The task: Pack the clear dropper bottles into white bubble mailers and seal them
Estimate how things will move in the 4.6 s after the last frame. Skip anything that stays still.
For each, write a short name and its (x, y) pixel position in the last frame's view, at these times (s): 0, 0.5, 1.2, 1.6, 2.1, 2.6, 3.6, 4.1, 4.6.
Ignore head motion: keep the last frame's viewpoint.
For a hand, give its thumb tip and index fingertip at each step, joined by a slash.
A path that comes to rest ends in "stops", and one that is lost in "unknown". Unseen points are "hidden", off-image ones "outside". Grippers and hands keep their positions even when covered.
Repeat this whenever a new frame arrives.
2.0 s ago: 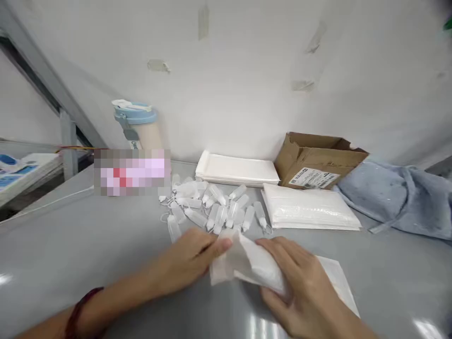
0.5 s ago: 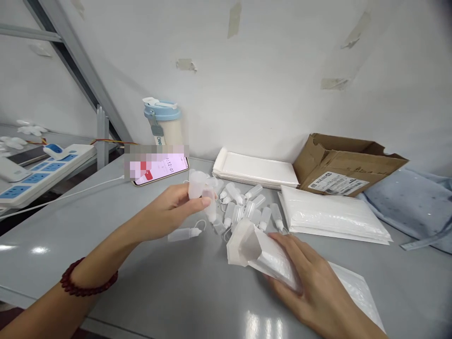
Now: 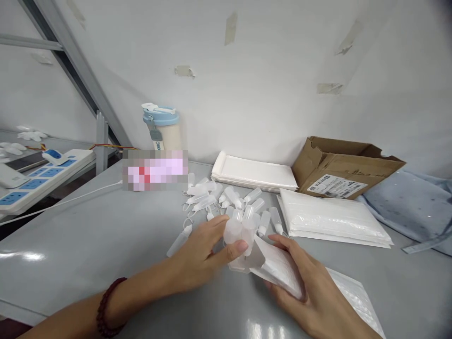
white bubble mailer: (300, 280) (300, 279) (301, 269) (303, 279) (305, 280) (304, 279) (302, 281) (301, 279) (299, 270)
bunch of clear dropper bottles: (239, 235) (242, 242) (241, 235) (245, 247) (238, 243) (236, 242) hidden hidden hidden
left hand: (247, 243)/(238, 253) (243, 243)/(247, 228) (234, 227)/(236, 214) (242, 241)/(250, 238) (231, 240)/(235, 225) (229, 241)/(233, 237) (238, 262)/(251, 265) (230, 251)/(239, 264) (208, 220)/(205, 223)
right hand: (276, 278)/(269, 239) (275, 277)/(270, 238) (278, 266)/(275, 232) (269, 272)/(264, 242) (268, 272)/(265, 240) (267, 273)/(263, 241) (265, 282)/(257, 248) (267, 282)/(259, 244) (272, 272)/(267, 237)

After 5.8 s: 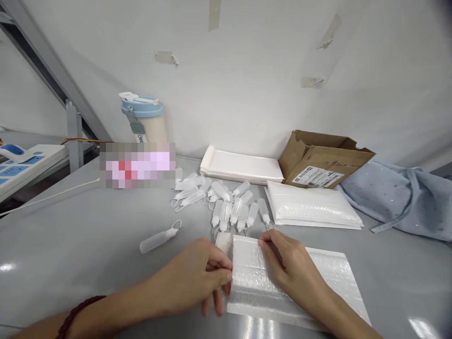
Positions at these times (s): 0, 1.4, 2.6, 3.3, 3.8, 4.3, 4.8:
white bubble mailer: (291, 284) (288, 279) (299, 279) (313, 286) (335, 197) (323, 201) (320, 199)
left hand: (234, 278)/(230, 304) (238, 257)/(236, 283) (227, 259)/(233, 267) (242, 278)/(258, 266) (295, 192)/(290, 206) (270, 181)/(259, 196) (235, 171)/(232, 171)
right hand: (263, 240)/(262, 252) (262, 239)/(262, 251) (246, 290)/(235, 265) (266, 304)/(250, 299) (330, 205)/(345, 182) (303, 216)/(306, 190) (300, 212)/(296, 189)

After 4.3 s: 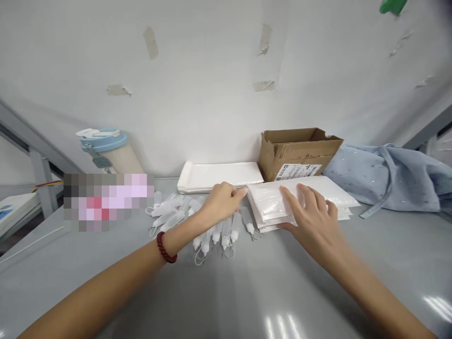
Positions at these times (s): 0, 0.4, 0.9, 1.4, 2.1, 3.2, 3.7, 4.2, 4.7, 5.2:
white bubble mailer: (220, 174) (222, 173) (222, 168) (244, 209) (239, 308) (265, 292) (267, 288) (272, 285) (276, 288) (273, 278)
clear dropper bottle: (132, 278) (132, 278) (132, 278) (132, 278) hidden hidden (157, 273) (215, 271) hidden hidden
small bunch of clear dropper bottles: hidden hidden hidden hidden (192, 235) (192, 235) (192, 235) (192, 235) (198, 225) (190, 224)
left hand: (245, 189)/(236, 206) (212, 183)/(210, 184) (198, 178)/(201, 182) (198, 213)/(196, 226) outside/(216, 277) (186, 279)/(174, 289) (159, 273)/(166, 252) (203, 272)/(212, 256) (207, 236)/(205, 198) (196, 231)/(198, 220)
right hand: (287, 216)/(283, 189) (281, 213)/(270, 192) (278, 213)/(266, 192) unknown

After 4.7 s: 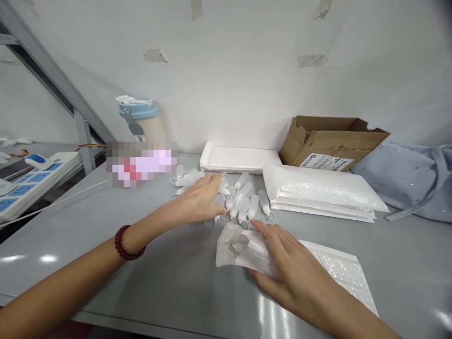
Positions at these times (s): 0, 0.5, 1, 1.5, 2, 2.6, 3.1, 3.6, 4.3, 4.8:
white bubble mailer: (293, 262) (292, 253) (290, 259) (299, 270) (305, 276) (307, 278) (302, 265) (296, 269) (301, 273) (302, 277)
small bunch of clear dropper bottles: (220, 199) (216, 194) (231, 234) hidden hidden hidden hidden hidden hidden hidden
clear dropper bottle: (264, 202) (264, 202) (264, 202) (264, 202) (264, 202) (258, 197) (253, 178) (237, 250) hidden hidden
left hand: (228, 210)/(227, 176) (221, 202)/(221, 193) (227, 241)/(237, 233) unknown
right hand: (259, 266)/(249, 224) (258, 255)/(256, 214) (258, 261)/(254, 218) (256, 274)/(249, 224) (260, 286)/(243, 232) (265, 293)/(241, 241) (261, 269)/(249, 224) (250, 269)/(244, 228) (266, 235)/(265, 247) (269, 234)/(267, 245)

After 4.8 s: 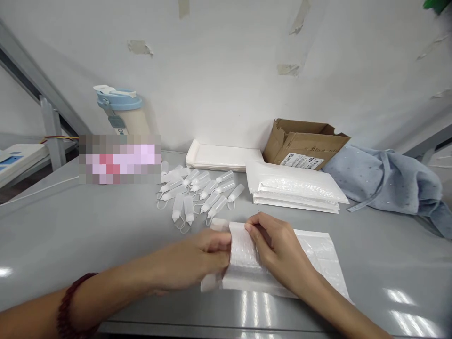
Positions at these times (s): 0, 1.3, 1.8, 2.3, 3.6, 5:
white bubble mailer: (277, 261) (285, 262) (281, 244) (328, 176) (297, 169) (297, 169)
white bubble mailer: (225, 155) (225, 155) (225, 155) (225, 155) (224, 150) (238, 235)
left hand: (238, 259)/(248, 273) (217, 281)/(229, 253) (216, 251)/(239, 241) (270, 173)/(263, 188) (224, 159)/(224, 152) (182, 203)/(188, 214)
right hand: (249, 224)/(247, 235) (219, 284)/(214, 257) (241, 255)/(230, 253) (292, 215)/(297, 194) (290, 189)/(297, 173) (268, 239)/(262, 241)

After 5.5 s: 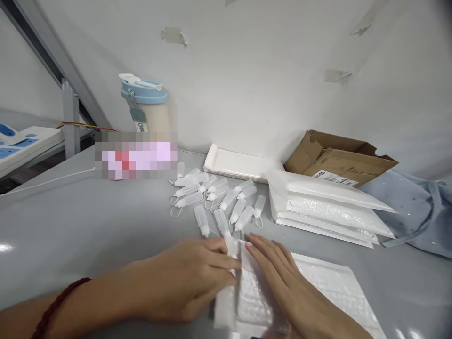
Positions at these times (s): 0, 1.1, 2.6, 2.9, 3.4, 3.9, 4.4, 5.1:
white bubble mailer: (293, 290) (320, 297) (316, 292) (317, 293) (310, 298) (312, 297) (330, 290) (315, 289)
pair of clear dropper bottles: (212, 221) hidden (248, 269) (248, 273) hidden hidden hidden hidden
clear dropper bottle: (244, 218) (244, 218) (244, 218) (244, 218) (244, 218) (244, 218) (244, 218) (233, 248)
right hand: (256, 326)/(249, 247) (263, 297)/(258, 240) (256, 283)/(259, 232) (254, 290)/(256, 237) (267, 255)/(260, 239) (278, 246)/(282, 261) (298, 234)/(306, 248) (285, 237)/(290, 250)

